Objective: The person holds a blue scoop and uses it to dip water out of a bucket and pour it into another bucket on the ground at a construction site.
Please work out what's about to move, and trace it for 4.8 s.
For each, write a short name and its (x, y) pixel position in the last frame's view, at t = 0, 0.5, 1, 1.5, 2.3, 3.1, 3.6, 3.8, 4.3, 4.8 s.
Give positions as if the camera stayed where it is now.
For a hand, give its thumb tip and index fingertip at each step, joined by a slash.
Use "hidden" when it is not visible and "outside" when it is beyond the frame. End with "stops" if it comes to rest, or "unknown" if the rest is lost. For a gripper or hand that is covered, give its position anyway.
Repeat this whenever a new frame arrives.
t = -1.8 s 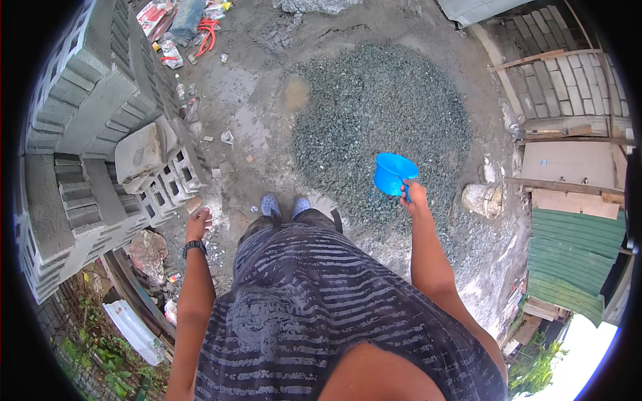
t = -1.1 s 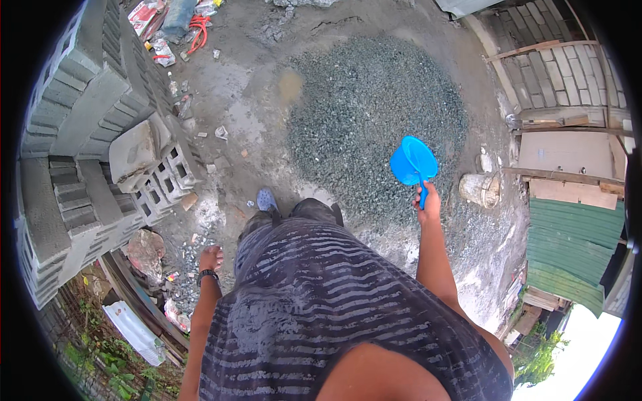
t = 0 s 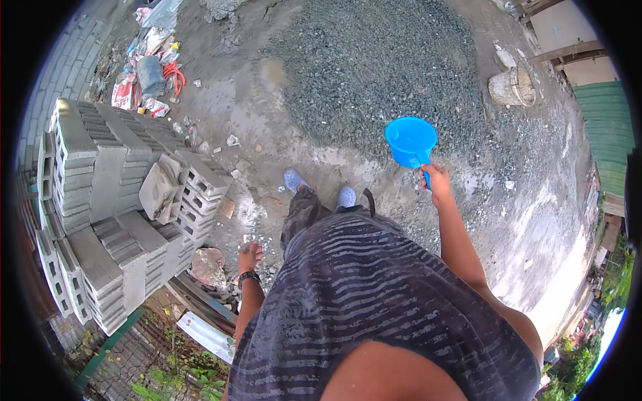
blue plastic scoop: (411, 142) (399, 116) (410, 109) (411, 170) (427, 173) (426, 116) (453, 200) (450, 188) (457, 95) (512, 148)
left hand: (255, 242)/(258, 243) (263, 258)/(265, 260) (259, 259)/(262, 259) (255, 247)/(256, 247) (260, 252)/(262, 253) (268, 260)/(267, 260) (271, 204)/(270, 204) (265, 173)/(265, 171) (256, 170)/(256, 172) (261, 146)/(263, 148)
right hand: (424, 164)/(422, 166) (403, 132)/(405, 134) (419, 137)/(416, 138) (407, 184)/(406, 185) (428, 181)/(426, 182) (433, 142)/(431, 142) (442, 213)/(441, 210) (436, 206)/(438, 201) (447, 127)/(448, 122) (502, 164)/(504, 160)

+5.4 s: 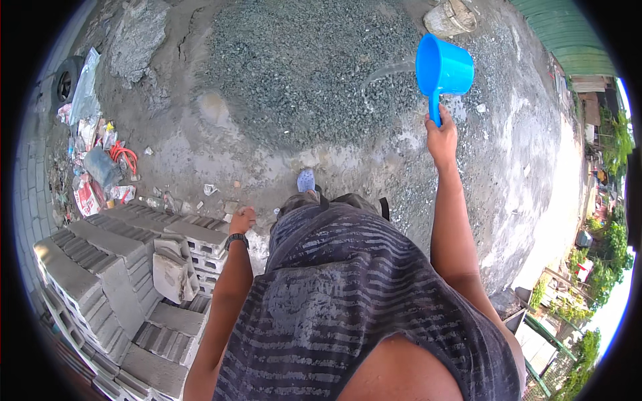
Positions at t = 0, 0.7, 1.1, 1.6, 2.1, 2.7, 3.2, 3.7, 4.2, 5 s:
blue plastic scoop: (442, 68) (427, 268) (443, 263) (464, 249) (487, 250) (507, 196) (537, 106) (515, 49) (481, 20) (456, 21)
left hand: (252, 206)/(254, 207) (283, 174)/(282, 172) (368, 206)/(355, 199) (433, 202)/(422, 191) (474, 131)/(467, 130) (462, 126)/(454, 126) (503, 104)/(496, 102) (475, 85)/(471, 88) (488, 65)/(482, 67) (506, 42)/(500, 42)
right hand: (434, 120)/(441, 108) (423, 272)/(422, 274) (433, 271)/(433, 270) (457, 260)/(455, 257) (487, 253)/(483, 253) (512, 204)/(508, 207) (539, 112)/(538, 116) (526, 62)/(524, 64) (490, 25)/(488, 26) (465, 22)/(466, 24)

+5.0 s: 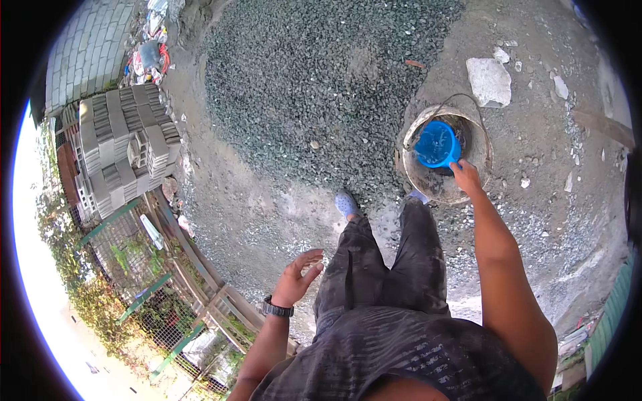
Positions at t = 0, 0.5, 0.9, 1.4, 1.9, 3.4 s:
blue plastic scoop: (437, 145) (436, 198) (267, 189) (223, 212) (228, 206) (330, 258)
left hand: (321, 268)/(319, 254) (276, 256)/(278, 252) (257, 261)/(262, 258) (274, 268)/(279, 266) (260, 264)/(265, 262) (269, 265)/(274, 262)
right hand: (451, 163)/(457, 166) (459, 245)/(460, 251) (301, 225)/(315, 225) (256, 266)/(272, 265) (252, 238)/(264, 243) (356, 307)/(367, 305)

